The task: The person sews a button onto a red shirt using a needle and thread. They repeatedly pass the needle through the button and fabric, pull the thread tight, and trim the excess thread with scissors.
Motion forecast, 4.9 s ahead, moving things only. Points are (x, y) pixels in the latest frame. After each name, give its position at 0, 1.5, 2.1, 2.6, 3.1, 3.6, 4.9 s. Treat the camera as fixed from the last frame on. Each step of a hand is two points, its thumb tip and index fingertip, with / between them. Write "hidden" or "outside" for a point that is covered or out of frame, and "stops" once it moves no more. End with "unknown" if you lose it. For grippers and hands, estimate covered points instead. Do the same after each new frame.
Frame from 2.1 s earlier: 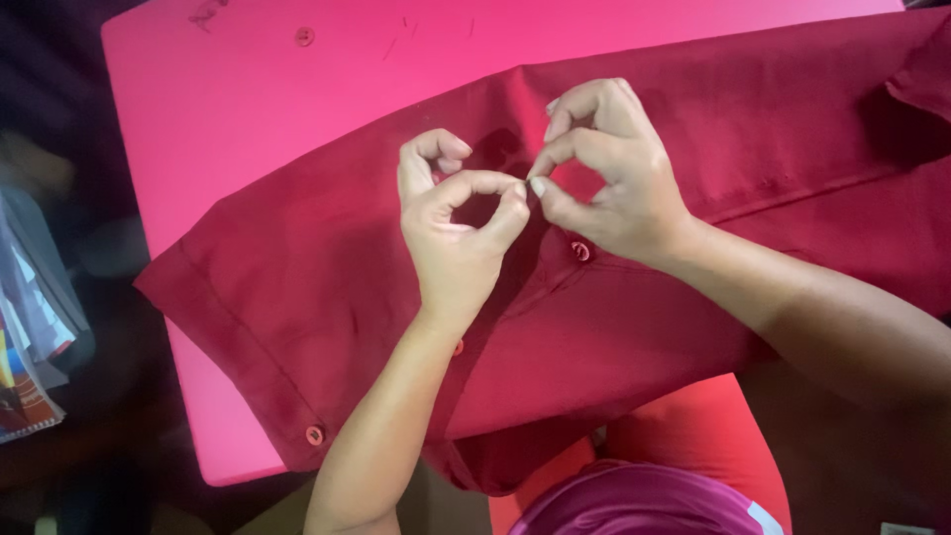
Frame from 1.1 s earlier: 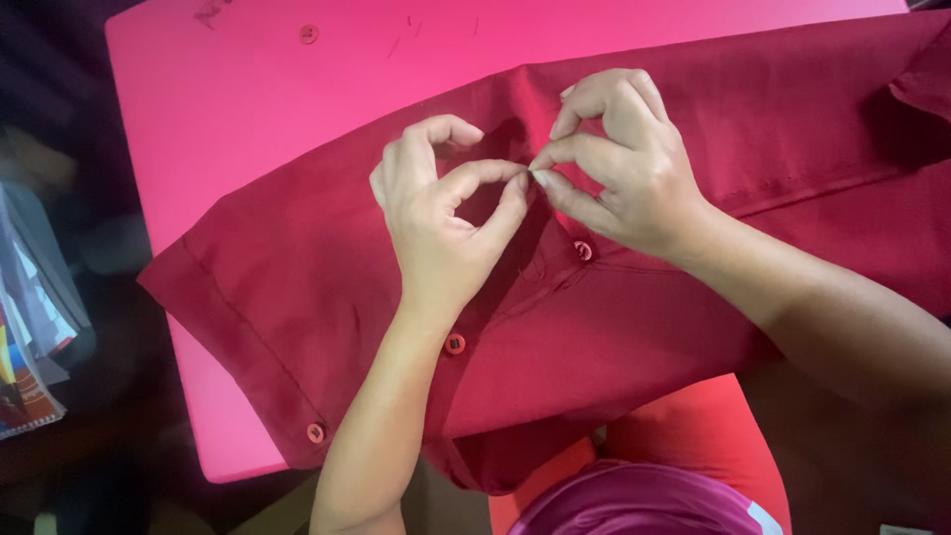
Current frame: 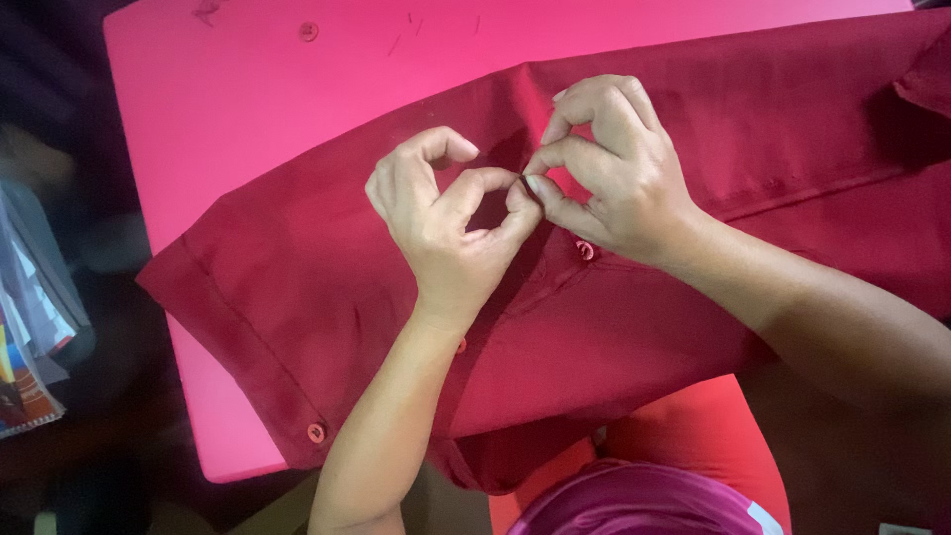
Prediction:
sewing needle with dark thread: (522, 177) (527, 174) (531, 174) (498, 150) (526, 170) (549, 169) (299, 165)
left hand: (524, 187)/(510, 188) (524, 184)/(512, 183) (528, 191)/(519, 188) (492, 164)/(486, 162) (543, 427)/(543, 385) (574, 293)/(545, 204) (257, 148)/(273, 178)
right hand: (532, 174)/(545, 166) (536, 183)/(548, 165) (544, 178)/(548, 170) (542, 206)/(538, 175) (544, 172)/(541, 188) (554, 170)/(547, 184) (564, 209)/(542, 215)

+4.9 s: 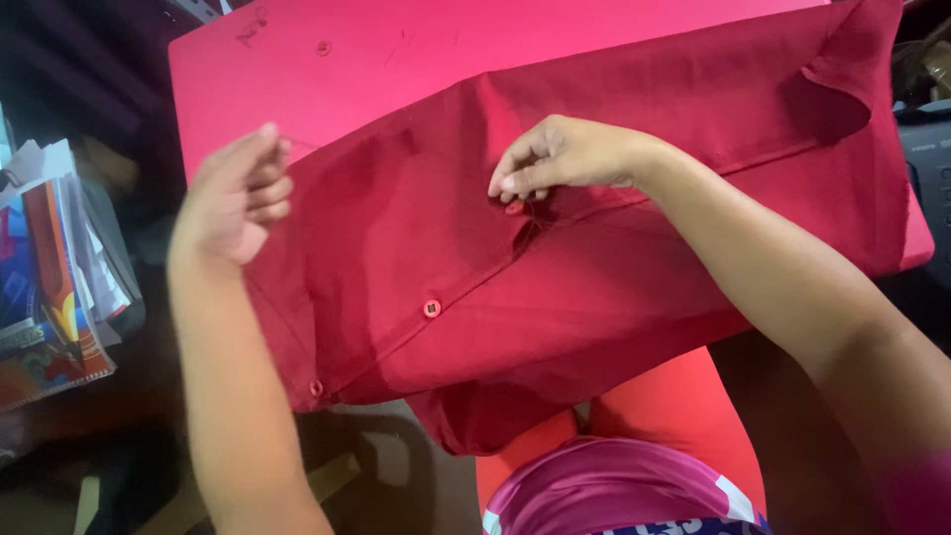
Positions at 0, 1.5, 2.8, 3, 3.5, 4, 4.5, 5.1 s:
sewing needle with dark thread: (297, 143) (277, 366) (434, 262) (417, 237) (455, 192) (450, 205) (458, 194) (444, 207)
left hand: (269, 130)/(280, 154) (252, 397)/(238, 347) (359, 203)/(298, 167) (335, 213)/(277, 186) (362, 233)/(308, 205) (346, 222)/(283, 198) (429, 228)/(394, 209) (421, 221)/(429, 225)
right hand: (509, 185)/(498, 193) (510, 220)/(496, 213) (451, 276)/(445, 274) (457, 253)/(438, 257) (475, 175)/(472, 194) (470, 196)/(468, 208) (474, 192)/(470, 203) (466, 205)/(458, 211)

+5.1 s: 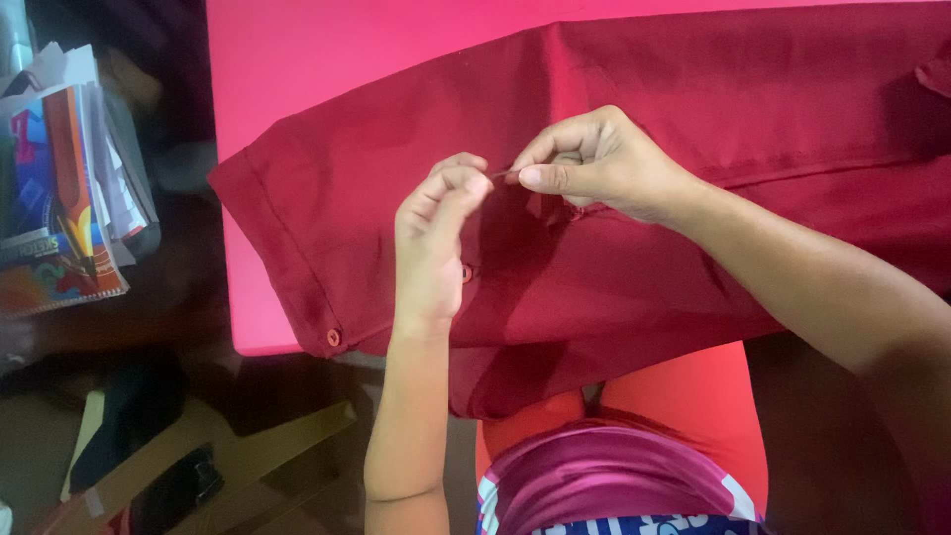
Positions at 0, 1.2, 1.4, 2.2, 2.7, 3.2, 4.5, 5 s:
sewing needle with dark thread: (502, 175) (513, 168) (515, 167) (514, 148) (513, 172) stops
left hand: (475, 188)/(484, 193) (503, 179)/(470, 141) (509, 180)/(477, 143) (503, 158)/(471, 122) (499, 175)/(467, 129) (489, 161)/(461, 127) (512, 187)/(503, 182) (507, 184)/(497, 175)
right hand: (527, 175)/(515, 181) (531, 166)/(523, 173) (532, 164)/(527, 168) (542, 168)/(489, 135) (533, 168)/(525, 172) (535, 159)/(532, 170) (537, 165)/(531, 181) (537, 170)/(536, 175)

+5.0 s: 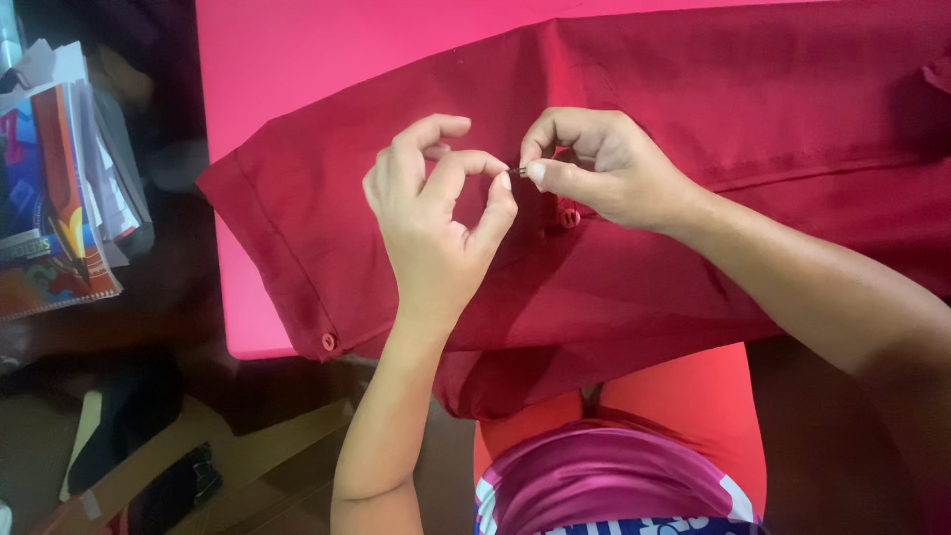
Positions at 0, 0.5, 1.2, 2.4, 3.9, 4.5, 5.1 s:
yellow-handled scissors: hidden hidden hidden hidden (590, 102) (587, 98) (583, 81)
sewing needle with dark thread: (516, 171) (516, 167) (517, 167) (500, 116) (487, 111) (481, 110) (521, 138)
left hand: (504, 186)/(493, 177) (505, 187)/(496, 170) (508, 177)/(498, 176) (481, 96)/(472, 94) (466, 81)/(476, 71) (471, 82)/(477, 65) (434, 71)/(416, 36)

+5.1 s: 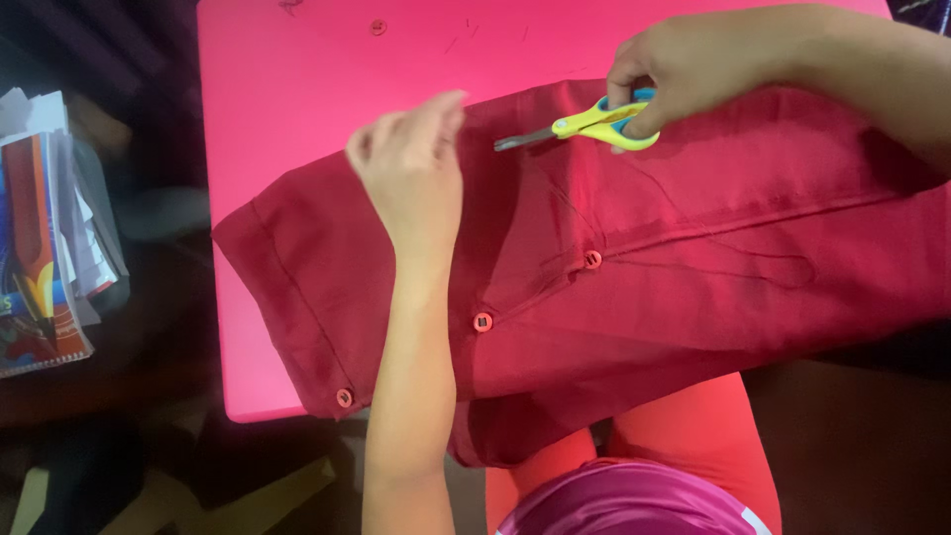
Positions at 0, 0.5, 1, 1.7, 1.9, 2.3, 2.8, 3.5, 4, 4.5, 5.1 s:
yellow-handled scissors: (591, 125) (642, 15) (722, 13) (746, 31) stops
sewing needle with dark thread: (538, 175) (538, 175) (538, 175) (544, 176) (550, 161) (555, 139) (553, 144) (558, 151) stops
left hand: (456, 119)/(442, 87) (463, 144)/(452, 129) (509, 174)/(508, 164) (527, 176)/(520, 172) (533, 167)/(522, 162) (539, 153)/(529, 131) (543, 156)/(535, 116) (546, 158)/(545, 149) (553, 162)/(546, 140) (556, 165)/(550, 139) (544, 155)/(539, 148)
right hand: (626, 145)/(628, 121) (646, 61)/(647, 26) (620, 21)/(607, 12) (560, 180)/(571, 178) (562, 168)/(566, 163) (568, 146)/(567, 143) (564, 155)/(562, 151) (563, 161)/(559, 148) (566, 156)/(562, 157) (564, 165)/(561, 164) (570, 157)/(567, 159)

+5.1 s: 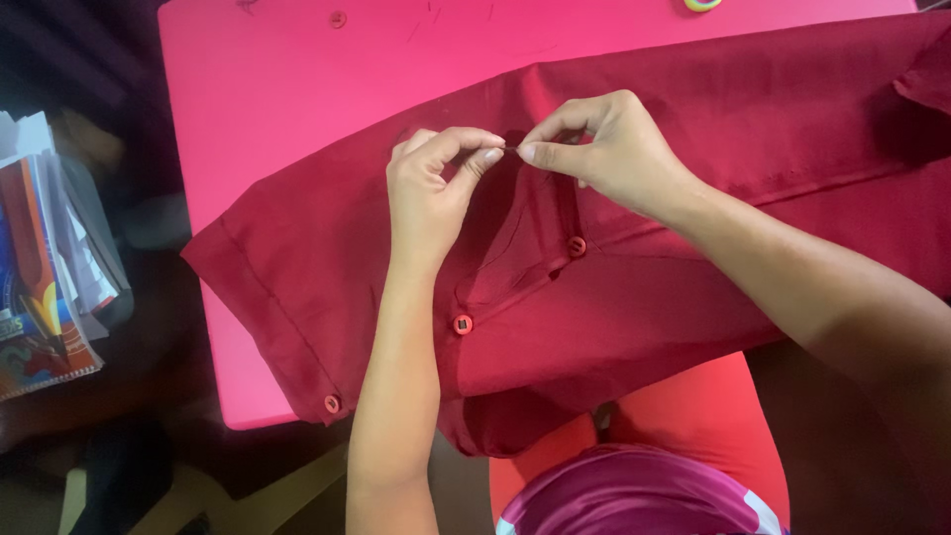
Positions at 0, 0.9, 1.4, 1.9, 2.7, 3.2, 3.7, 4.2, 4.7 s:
left hand: (501, 151)/(495, 143) (504, 149)/(502, 143) (500, 148)/(499, 135) (515, 157)/(503, 144) (504, 147)/(497, 137) (502, 141)/(486, 145) (502, 136)/(483, 148) (519, 141)/(506, 147) (505, 131)/(491, 138)
right hand: (529, 150)/(529, 151) (524, 147)/(528, 150) (527, 142)/(528, 151) (526, 141)/(527, 147) (527, 146)/(528, 154) (523, 155)/(523, 157) (527, 134)/(528, 151) (527, 133)/(522, 127) (533, 126)/(525, 139)

